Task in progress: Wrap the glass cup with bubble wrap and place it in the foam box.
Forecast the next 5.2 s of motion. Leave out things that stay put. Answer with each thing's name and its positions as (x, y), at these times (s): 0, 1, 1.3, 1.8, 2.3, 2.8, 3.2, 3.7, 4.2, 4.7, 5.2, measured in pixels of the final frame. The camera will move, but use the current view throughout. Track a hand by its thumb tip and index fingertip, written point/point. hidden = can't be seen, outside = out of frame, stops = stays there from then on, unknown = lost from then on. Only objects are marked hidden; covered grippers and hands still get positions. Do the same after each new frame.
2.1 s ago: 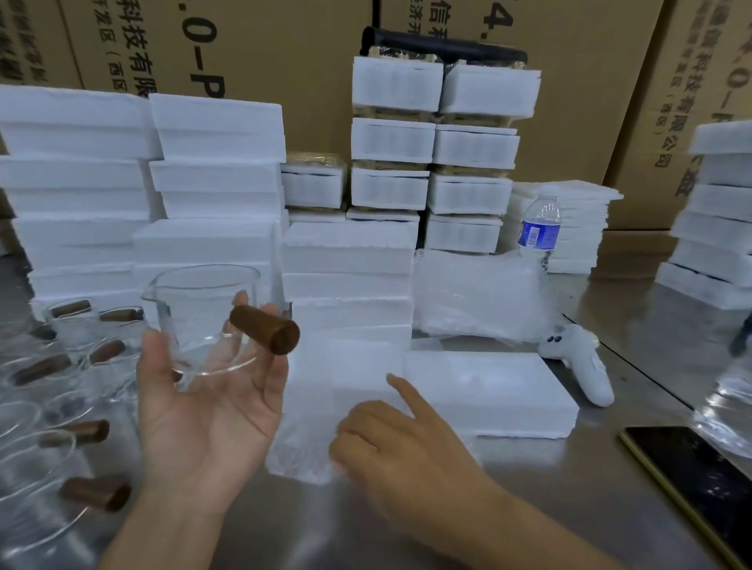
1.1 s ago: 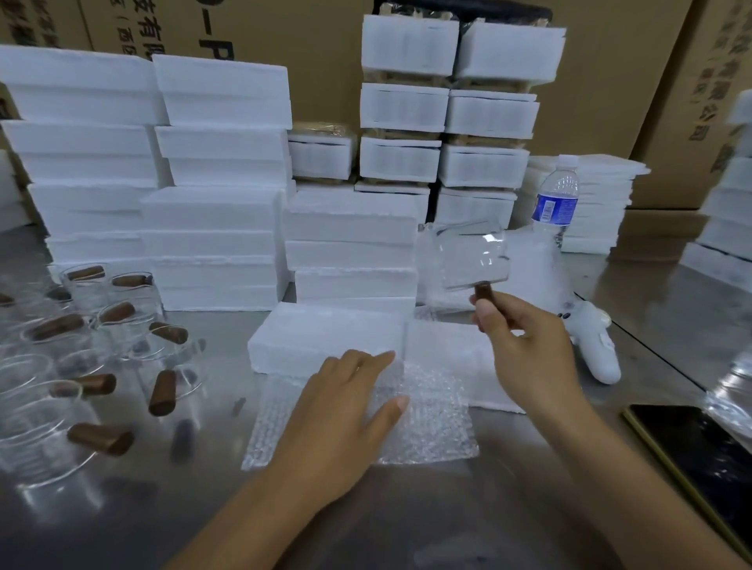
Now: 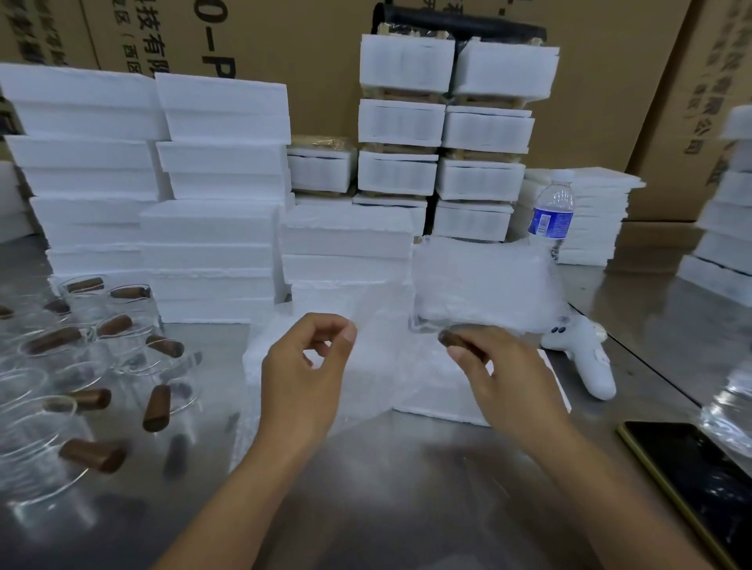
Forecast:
glass cup with wooden handle: (432, 303) hidden hidden (342, 343) (306, 332) (297, 332) (314, 344) (325, 343) (345, 361) (354, 368) (365, 397)
bubble wrap pouch: (341, 358) (392, 351) (410, 349) (411, 337) (350, 289) (314, 262) (344, 277) (366, 287) (382, 323) (374, 335) (373, 376)

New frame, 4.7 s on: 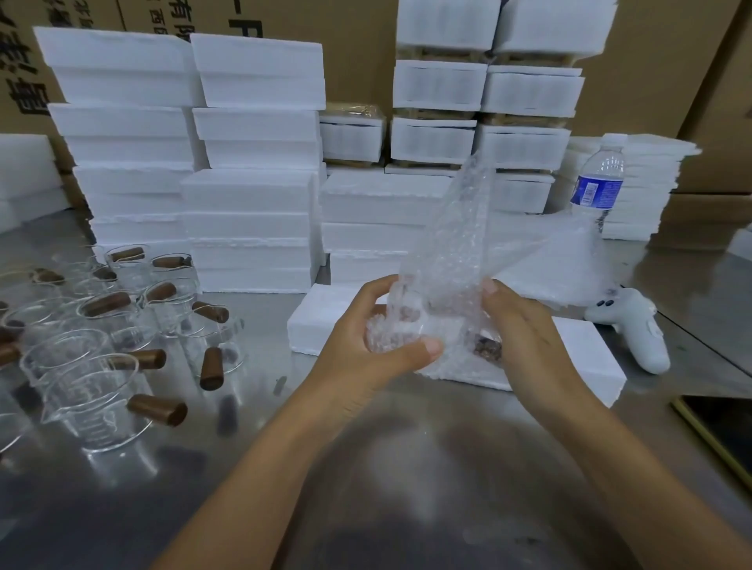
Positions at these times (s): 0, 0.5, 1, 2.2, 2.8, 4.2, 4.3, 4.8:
glass cup with wooden handle: (423, 327) (438, 354) (427, 353) (418, 345) (418, 317) (487, 325) stops
bubble wrap pouch: (444, 294) (447, 333) (427, 339) (418, 342) (418, 315) (487, 322) stops
white foam box lid: (347, 323) (347, 323) (347, 323) (347, 323) (347, 323) (347, 323) (347, 323) (353, 342)
left hand: (443, 348)/(421, 281) (471, 393)/(450, 323) (467, 386)/(448, 318) (452, 369)/(430, 290) (433, 338)/(404, 273) (474, 385)/(473, 331) (464, 375)/(465, 322) (406, 353)/(422, 304)
right hand: (473, 283)/(442, 309) (442, 320)/(450, 313) (441, 294)/(435, 288) (460, 290)/(401, 319) (467, 291)/(454, 308) (514, 311)/(533, 307) (536, 295)/(545, 291) (561, 328)/(580, 317)

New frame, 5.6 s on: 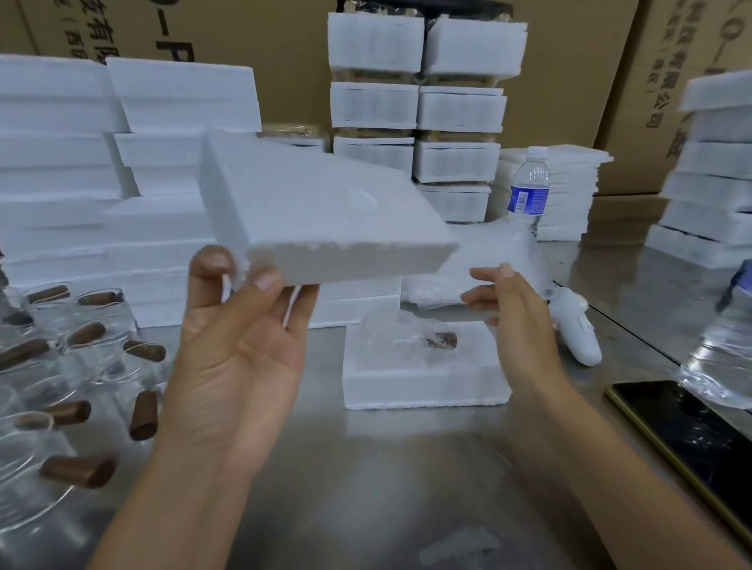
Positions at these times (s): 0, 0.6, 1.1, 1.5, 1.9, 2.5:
white foam box base: (425, 367) (425, 367) (425, 367) (421, 384) (419, 387) (404, 385)
white foam box lid: (323, 212) (428, 311) (423, 323) (423, 327) (419, 334) (399, 333)
left hand: (288, 288)/(236, 269) (360, 335)/(348, 297) (340, 318)/(348, 339) (344, 320)/(336, 299) (333, 321)/(342, 297) (314, 331)/(322, 313)
right hand: (505, 261)/(470, 271) (499, 272)/(497, 292) (469, 302)/(459, 290) (469, 307)/(462, 288) (462, 307)/(462, 297) (440, 315)/(437, 291)

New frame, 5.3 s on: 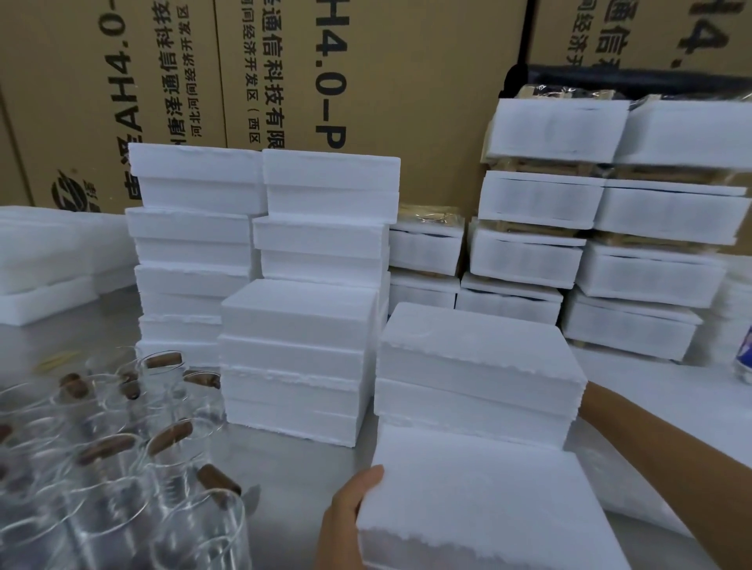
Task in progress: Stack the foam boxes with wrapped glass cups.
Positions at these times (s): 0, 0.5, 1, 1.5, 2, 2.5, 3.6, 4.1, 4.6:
white foam box base: hidden hidden hidden outside (469, 499) (461, 443) (455, 453) stops
white foam box lid: hidden hidden hidden (490, 522) (471, 438) (460, 392) (456, 422) stops
white foam box lid: hidden hidden hidden outside (715, 529) (684, 525) outside (560, 549) (348, 541)

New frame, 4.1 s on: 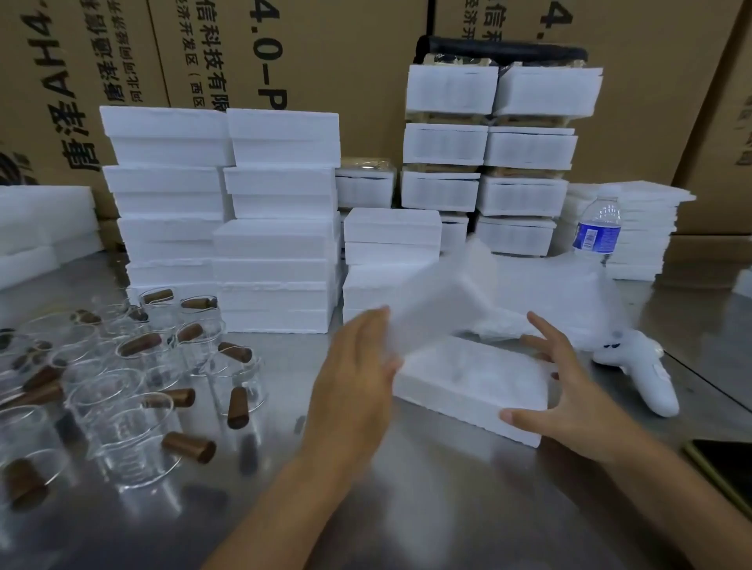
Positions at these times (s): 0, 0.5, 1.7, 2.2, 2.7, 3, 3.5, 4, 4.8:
white foam box lid: (435, 301) (331, 346) (359, 369) stops
white foam box base: (470, 388) (518, 386) (518, 378) stops
glass cup with wooden handle: (237, 381) (237, 381) (237, 381) (238, 384) (357, 307) (385, 338) (368, 334) (382, 330) (333, 305)
bubble wrap pouch: hidden hidden hidden hidden hidden hidden hidden (534, 293) (401, 299)
left hand: (389, 354)/(383, 307) (353, 354)/(346, 361) unknown
right hand: (496, 417)/(523, 314) (553, 405)/(543, 333) (253, 369)/(248, 331) (239, 383)/(249, 397) (388, 303)/(373, 329) (421, 318)/(406, 353) (499, 301)/(498, 287) (494, 303)/(500, 297) (408, 320)/(402, 325)

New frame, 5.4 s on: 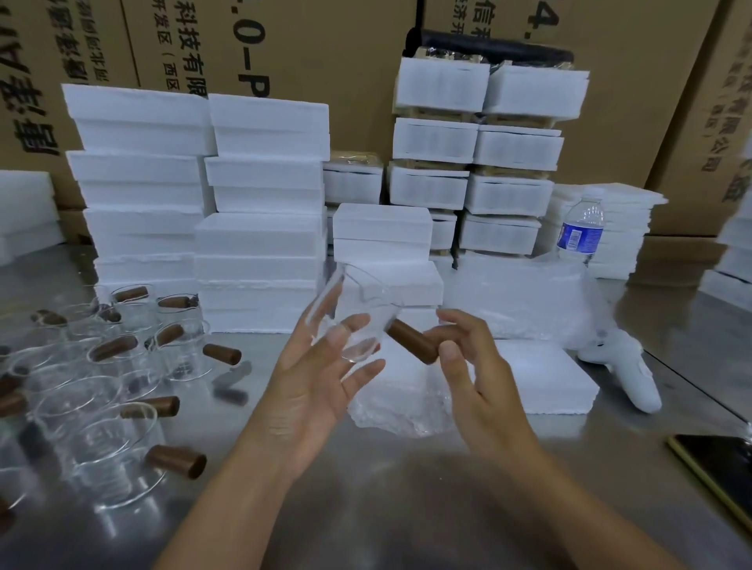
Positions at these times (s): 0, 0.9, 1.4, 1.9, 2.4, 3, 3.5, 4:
glass cup with wooden handle: (354, 311) (482, 277) (480, 280) (450, 303) (439, 335) (446, 360) (415, 363) (414, 357)
bubble wrap pouch: (399, 394) (399, 394) (385, 377) (369, 336) (387, 341) (390, 346) (369, 394) (381, 356)
left hand: (349, 341)/(351, 279) (410, 375)/(398, 349) (391, 375)/(393, 377) (364, 351)/(369, 352) (381, 351)/(389, 352) (405, 366)/(408, 359) (395, 344)/(388, 346) (446, 374)/(440, 368)
right hand: (442, 345)/(426, 315) (498, 313)/(482, 327) (497, 318)/(479, 329) (482, 329)/(470, 342) (471, 343)/(468, 363) (476, 354)/(507, 400) (445, 374)/(444, 386) (430, 367)/(452, 409)

